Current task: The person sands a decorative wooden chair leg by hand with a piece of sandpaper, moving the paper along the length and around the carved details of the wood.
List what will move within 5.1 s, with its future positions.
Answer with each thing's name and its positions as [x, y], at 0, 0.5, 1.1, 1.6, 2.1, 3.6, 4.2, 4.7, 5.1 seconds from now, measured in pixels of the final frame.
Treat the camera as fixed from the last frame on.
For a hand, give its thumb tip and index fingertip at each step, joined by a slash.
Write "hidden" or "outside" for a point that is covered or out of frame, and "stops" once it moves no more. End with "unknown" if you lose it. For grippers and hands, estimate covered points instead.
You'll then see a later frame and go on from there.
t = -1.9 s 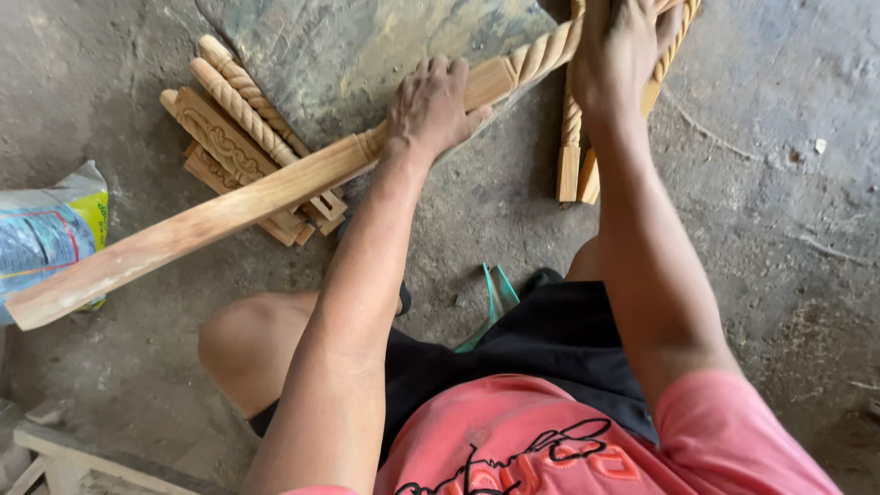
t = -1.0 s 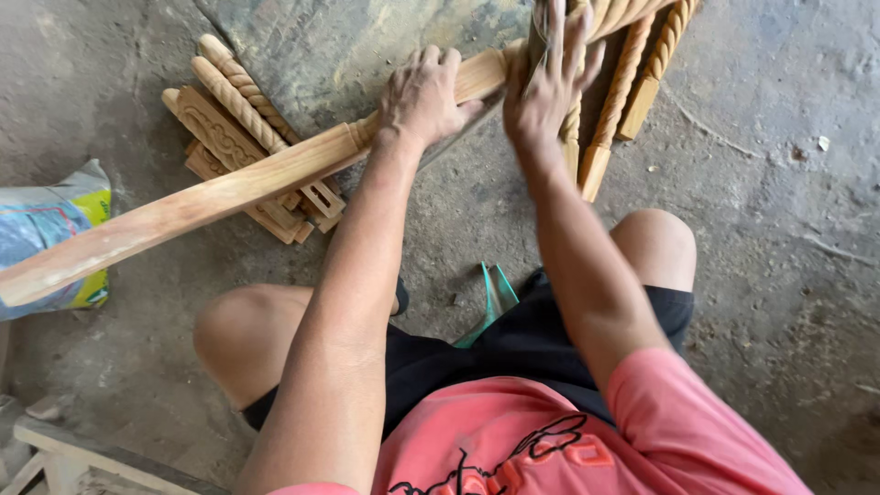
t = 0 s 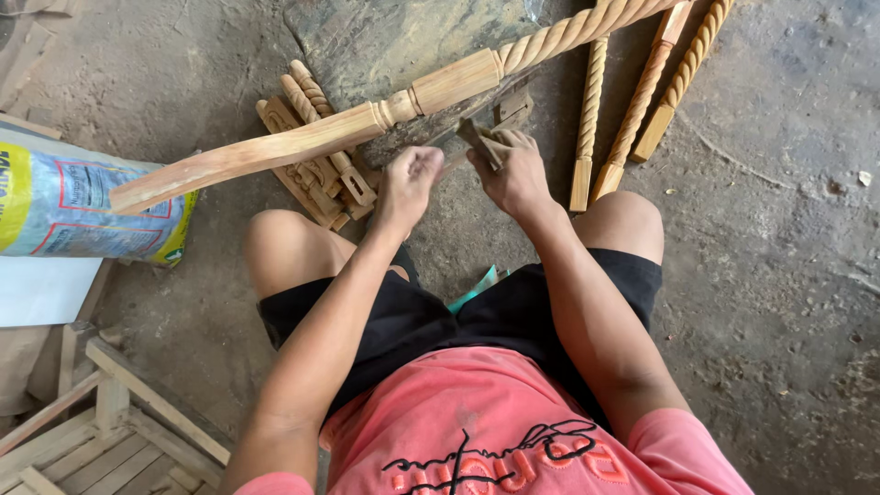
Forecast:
folded piece of sandpaper: [480, 142] [463, 152] [452, 148] [479, 138] [494, 125] [518, 117] [514, 120] [521, 91] [486, 136]
left hand: [438, 157]/[438, 149] [431, 135]/[450, 144] [437, 142]/[438, 139] [362, 193]/[357, 169] [263, 291]/[234, 256] [515, 396]/[523, 335] [393, 371]/[386, 324] [438, 472]/[467, 469] [434, 139]/[452, 148]
right hand: [474, 153]/[478, 145] [461, 181]/[451, 142] [471, 173]/[446, 117] [469, 151]/[472, 144] [484, 133]/[495, 137] [504, 125]/[517, 133] [503, 128]/[519, 131] [511, 103]/[527, 109] [483, 155]/[469, 127]

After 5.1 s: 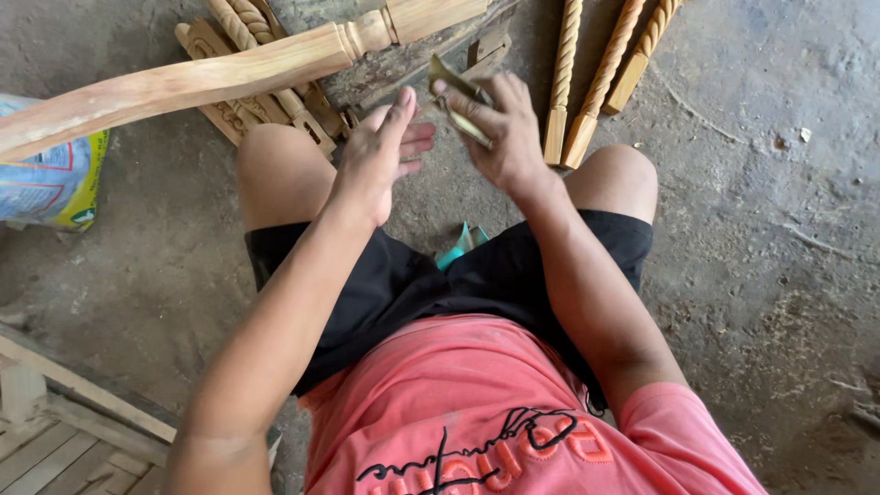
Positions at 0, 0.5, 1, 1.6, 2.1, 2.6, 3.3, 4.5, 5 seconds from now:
long carved wooden chair leg: [371, 32] [371, 32] [375, 60] [374, 53] [375, 64] [376, 60] [375, 57] [376, 59] [376, 66]
folded piece of sandpaper: [459, 102] [523, 74] [517, 23] outside outside [514, 20] [523, 0] [532, 21] outside
left hand: [406, 104]/[421, 113] [480, 62]/[466, 48] [482, 55]/[462, 25] [483, 49]/[464, 15] [480, 54]/[461, 27] [479, 56]/[464, 24] [486, 57]/[462, 21] [482, 60]/[462, 26] [479, 68]/[460, 31]
right hand: [453, 123]/[442, 90] [506, 65]/[508, 52] [527, 17]/outside [541, 17]/[544, 5] outside [527, 29]/[527, 8] [525, 10]/outside [538, 11]/outside outside

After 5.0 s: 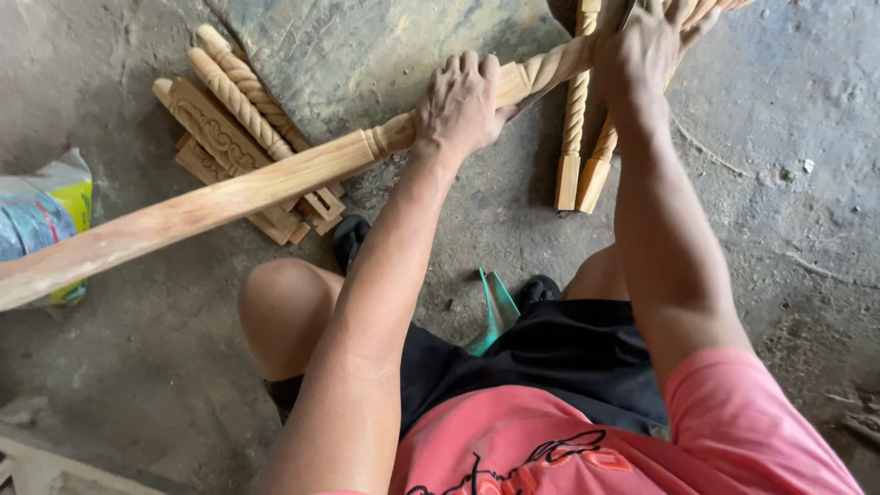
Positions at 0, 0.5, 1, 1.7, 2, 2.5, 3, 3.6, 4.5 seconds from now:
folded piece of sandpaper: [622, 21] [600, 58] [616, 29] [607, 30] [571, 62] [581, 16] [562, 25] [577, 49] [516, 20]
left hand: [503, 111]/[483, 70] [499, 106]/[485, 61] [507, 101]/[484, 56] [510, 104]/[482, 64] [497, 102]/[484, 62] [499, 95]/[485, 56] [497, 83]/[478, 45] [483, 87]/[479, 69] [490, 68]/[474, 49]
right hand: [615, 3]/outside [590, 58]/[596, 32] [626, 16]/outside [610, 37]/[618, 3] [592, 65]/[596, 11] [568, 50]/[578, 17] [543, 86]/[551, 51] [568, 42]/[558, 22] [522, 30]/[519, 9]

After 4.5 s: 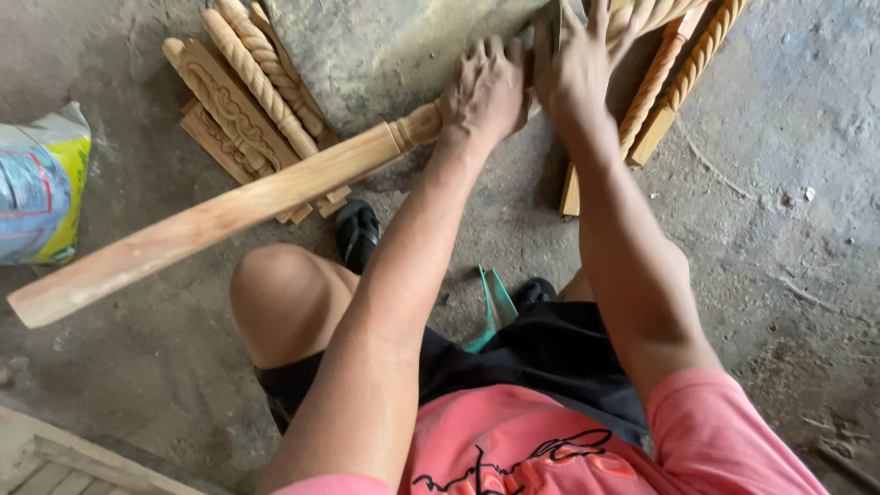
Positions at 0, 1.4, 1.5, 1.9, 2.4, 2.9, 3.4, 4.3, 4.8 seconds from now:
long carved wooden chair leg: [424, 124] [418, 116] [418, 116] [418, 116] [418, 116] [381, 117] [380, 111] [381, 113] [375, 101]
folded piece of sandpaper: [553, 25] [572, 190] [539, 221] [546, 316] [648, 191] outside [573, 37] [663, 1] [653, 29]
left hand: [520, 71]/[506, 51] [511, 155]/[513, 178] [523, 199]/[526, 203] [517, 291]/[543, 286] [586, 131]/[575, 106] [542, 63]/[513, 38] [528, 70]/[509, 59] [538, 80]/[518, 43] [534, 87]/[514, 46]
right hand: [559, 35]/[557, 14] [570, 205]/[579, 186] [519, 244]/[529, 223] [562, 313]/[575, 307] [648, 211]/[617, 165] outside/[634, 6] [573, 52]/[583, 40] [650, 8]/outside [669, 24]/[657, 15]

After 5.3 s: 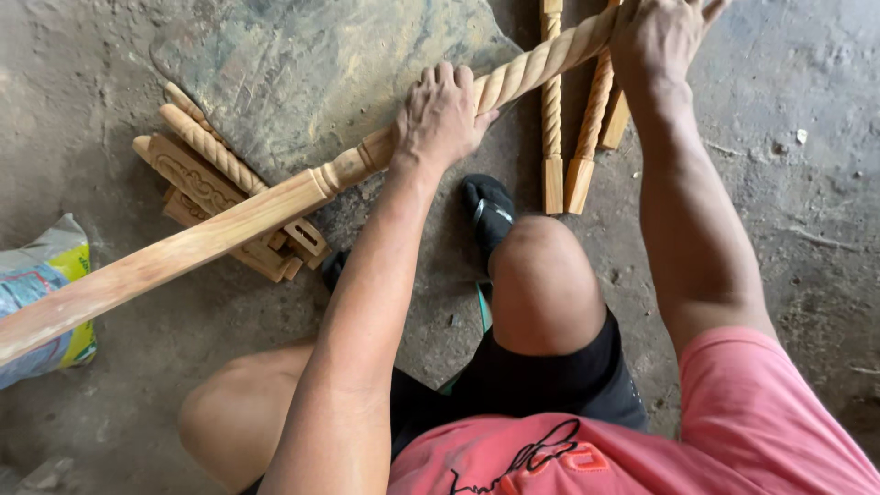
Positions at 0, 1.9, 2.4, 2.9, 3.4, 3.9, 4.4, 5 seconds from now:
long carved wooden chair leg: [349, 166] [342, 167] [344, 164] [344, 162] [305, 199] [304, 203] [310, 212] [302, 207]
folded piece of sandpaper: [626, 11] [597, 30] [632, 7] [630, 1] [611, 139] [587, 65] outside outside
left hand: [493, 108]/[461, 77] [489, 111]/[464, 81] [487, 110]/[461, 81] [490, 105]/[464, 80] [446, 156]/[418, 116] [488, 122]/[458, 95] [455, 94]/[449, 90] [486, 111]/[453, 89]
right hand: [615, 15]/outside [603, 21]/outside [635, 5]/outside [606, 46]/outside [599, 161]/[605, 133] [566, 90]/[574, 57] [551, 33]/[562, 26] [575, 31]/outside

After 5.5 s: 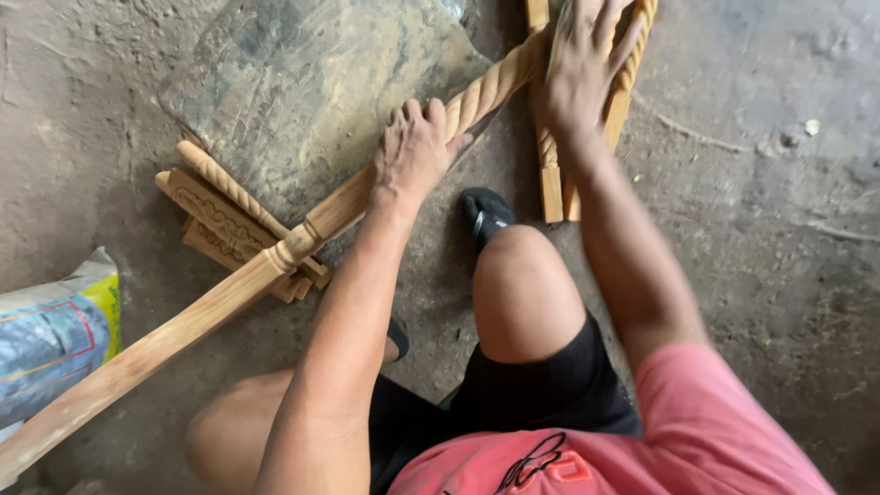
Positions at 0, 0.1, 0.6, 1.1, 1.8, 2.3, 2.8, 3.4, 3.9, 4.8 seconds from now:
long carved wooden chair leg: [301, 241] [299, 247] [294, 244] [293, 242] [296, 240] [290, 241] [297, 245] [295, 241] [292, 240] [339, 213]
folded piece of sandpaper: [561, 36] [527, 96] [543, 19] [557, 19] [594, 18] [582, 20] [615, 54] [635, 16] [505, 123] [566, 81]
left hand: [471, 142]/[434, 122] [471, 144]/[432, 124] [460, 137]/[422, 120] [460, 144]/[425, 124] [469, 151]/[432, 135] [464, 151]/[429, 133] [469, 163]/[433, 142] [470, 160]/[437, 140] [472, 157]/[431, 137] [419, 183]/[400, 162]
right hand: [548, 62]/[561, 25] [537, 102]/[538, 55] [546, 46]/[541, 25] [565, 33]/outside [579, 12]/outside [579, 43]/[576, 12] [616, 46]/[603, 41] [623, 32]/[635, 2] [529, 99]/[524, 67] [560, 99]/[559, 72]

